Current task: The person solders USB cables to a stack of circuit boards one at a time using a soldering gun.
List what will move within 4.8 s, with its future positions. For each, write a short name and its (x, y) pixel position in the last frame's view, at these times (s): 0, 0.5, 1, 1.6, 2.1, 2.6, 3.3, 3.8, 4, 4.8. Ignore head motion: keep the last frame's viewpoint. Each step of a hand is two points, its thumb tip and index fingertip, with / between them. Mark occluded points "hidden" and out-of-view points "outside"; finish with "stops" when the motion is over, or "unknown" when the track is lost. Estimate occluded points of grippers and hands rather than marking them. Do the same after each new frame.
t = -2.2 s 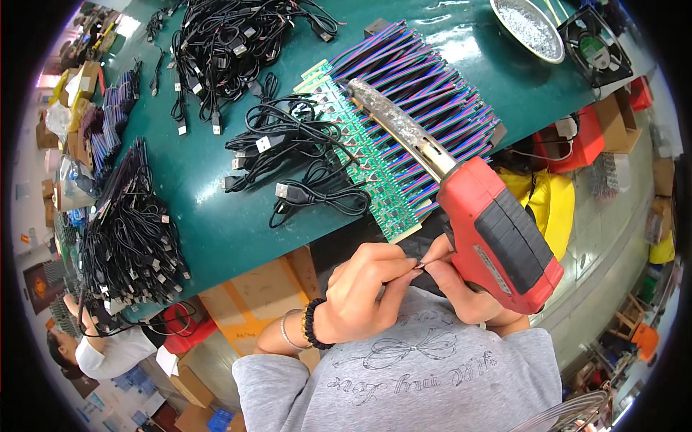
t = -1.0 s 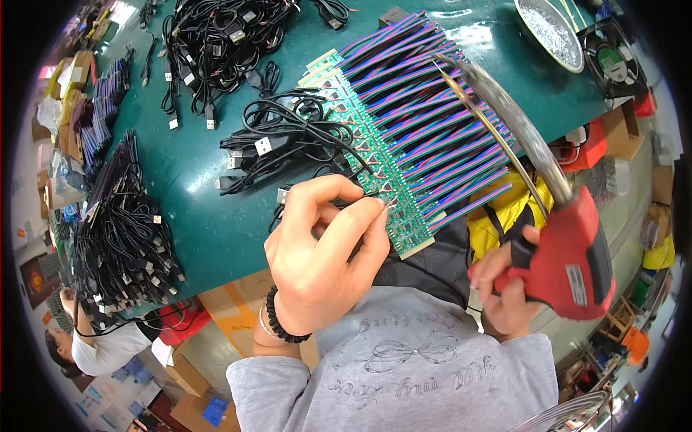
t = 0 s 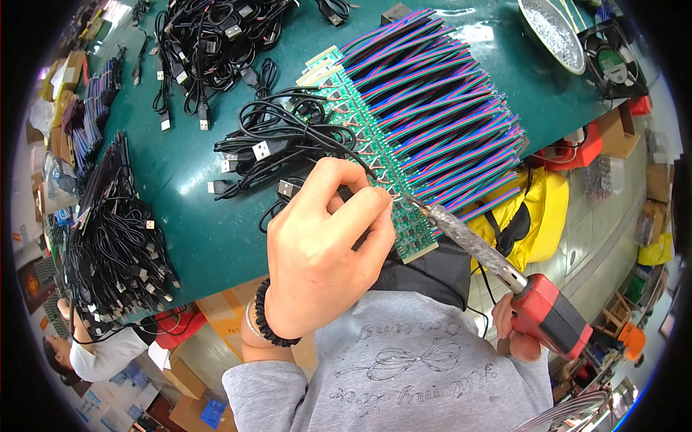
red soldering gun: (530, 296) (555, 279) (548, 290) (526, 297) (554, 260) (563, 222) (505, 205) (531, 213) (501, 223) (506, 227)
black USB cable: (342, 197) (278, 218) hidden hidden (276, 184) (290, 213) stops
black USB cable: hidden hidden hidden hidden hidden (203, 32) (457, 280) (457, 266) (438, 266) (438, 278)
left hand: (377, 207)/(379, 202) (378, 203)/(375, 201) (374, 213)/(376, 205) (372, 213)/(374, 204) (383, 213)/(377, 204) (219, 25)/(207, 15) (444, 290)/(442, 287) (451, 282)/(448, 282) (437, 276)/(433, 277) (430, 279)/(431, 277)
right hand: (511, 364)/(503, 325) (550, 358)/(528, 278) (549, 366)/(528, 301) (519, 352)/(512, 317) (556, 326)/(524, 270) (567, 279)/(542, 228) (469, 256)/(492, 208) (462, 267)/(489, 214) (447, 277)/(442, 263) (448, 287)/(448, 267)

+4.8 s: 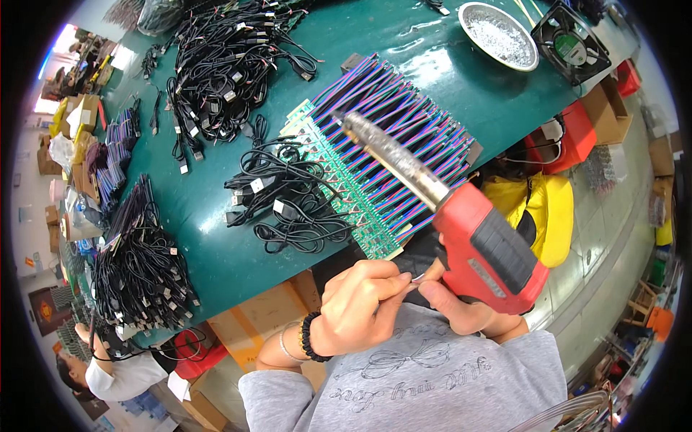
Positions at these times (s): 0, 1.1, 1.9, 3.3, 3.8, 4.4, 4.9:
red soldering gun: (471, 227) (546, 279) (540, 298) (520, 305) (519, 304) (532, 294) (537, 256)
black USB cable: (413, 279) (329, 227) (339, 228) (283, 249) (281, 249) (279, 249) (315, 238)
left hand: (407, 281)/(402, 276) (356, 231)/(356, 224) (355, 235)/(358, 224) (366, 237)/(366, 233) unknown
right hand: (425, 287)/(420, 269) (533, 368)/(511, 279) (513, 357)/(513, 322) (510, 365)/(510, 308) (509, 357)/(506, 318) (513, 339)/(511, 333) (548, 317)/(512, 259)

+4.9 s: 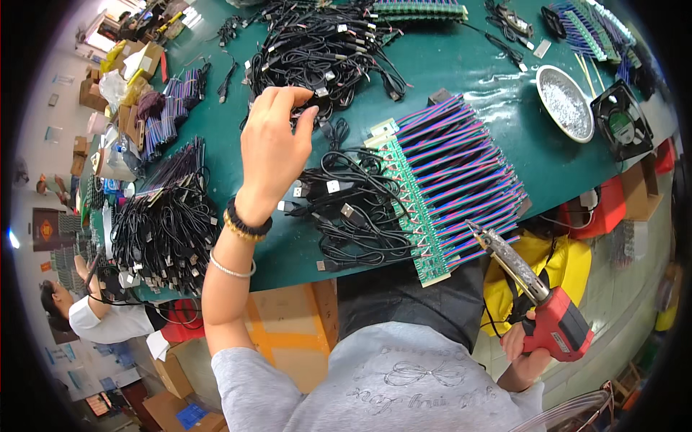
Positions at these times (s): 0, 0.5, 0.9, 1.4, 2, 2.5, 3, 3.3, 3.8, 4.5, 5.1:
red soldering gun: (549, 308) (549, 300) (552, 276) (463, 239) (556, 332) (527, 348) (531, 351) (525, 348) (530, 349) (523, 352) (530, 354)
black USB cable: hidden (335, 89) (349, 180) (344, 205) (334, 171) stops
left hand: (313, 109)/(306, 96) (344, 56)/(342, 51) (371, 224)/(390, 214) (390, 291)/(410, 279) (403, 264)/(407, 255) (403, 261)/(406, 253) stops
right hand: (546, 363)/(527, 306) (545, 353)/(526, 301) (501, 312)/(516, 265) (430, 293)/(447, 246) (503, 397)/(528, 319) (510, 394)/(502, 376) (506, 405)/(510, 367) (507, 387)/(504, 380) (508, 392)/(505, 380) (511, 400)/(511, 357) (506, 392)/(502, 376)

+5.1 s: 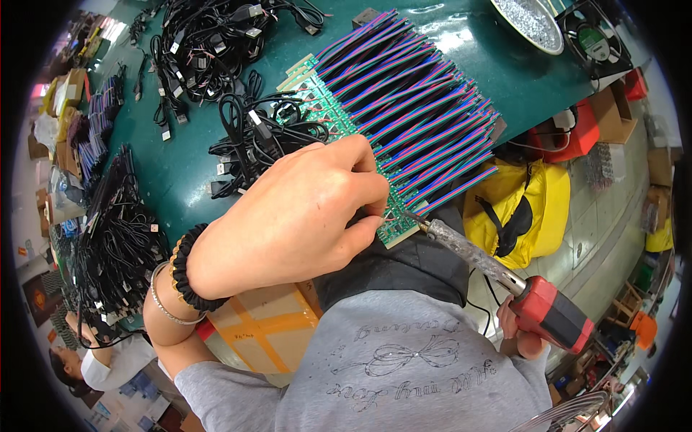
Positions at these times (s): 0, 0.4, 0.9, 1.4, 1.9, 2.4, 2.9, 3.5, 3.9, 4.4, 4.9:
red soldering gun: (533, 298) (545, 268) (537, 248) (527, 233) (468, 228) (516, 241) (565, 296) (538, 299) (548, 296) (552, 297) (538, 302)
black USB cable: (254, 130) (264, 129) (299, 173) stops
black USB cable: hidden hidden (261, 146) (256, 286) (340, 242) (348, 223) (373, 209) (371, 204) (372, 204) (388, 229) (390, 234)
left hand: (361, 222)/(365, 210) (359, 197)/(359, 185) (212, 67)/(222, 60) (366, 258)/(371, 248) (391, 281)/(405, 276) (375, 234)/(389, 225) (382, 222)/(394, 211) (377, 222)/(392, 213) (378, 220)/(390, 213) (390, 223)/(394, 217) (396, 223)/(398, 217)
right hand: (516, 344)/(507, 325) (541, 347)/(516, 277) (546, 315)/(505, 246) (485, 284)/(488, 238) (407, 285)/(419, 251) (454, 281)/(457, 265) (537, 361)/(532, 290) (518, 352)/(521, 306) (527, 330)/(521, 315) (539, 356)/(526, 323) (522, 356)/(524, 305)

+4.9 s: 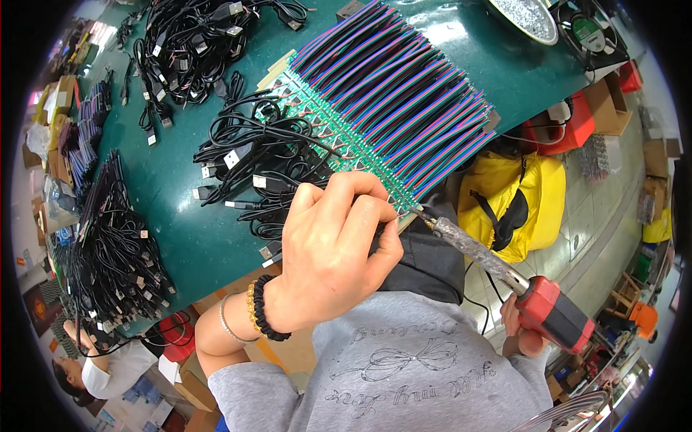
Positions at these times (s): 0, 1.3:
red soldering gun: (536, 298) (581, 229)
black USB cable: (378, 231) (339, 228)
left hand: (384, 220)/(386, 214) (287, 100)/(255, 85)
right hand: (521, 354)/(521, 301) (573, 289)/(546, 225)

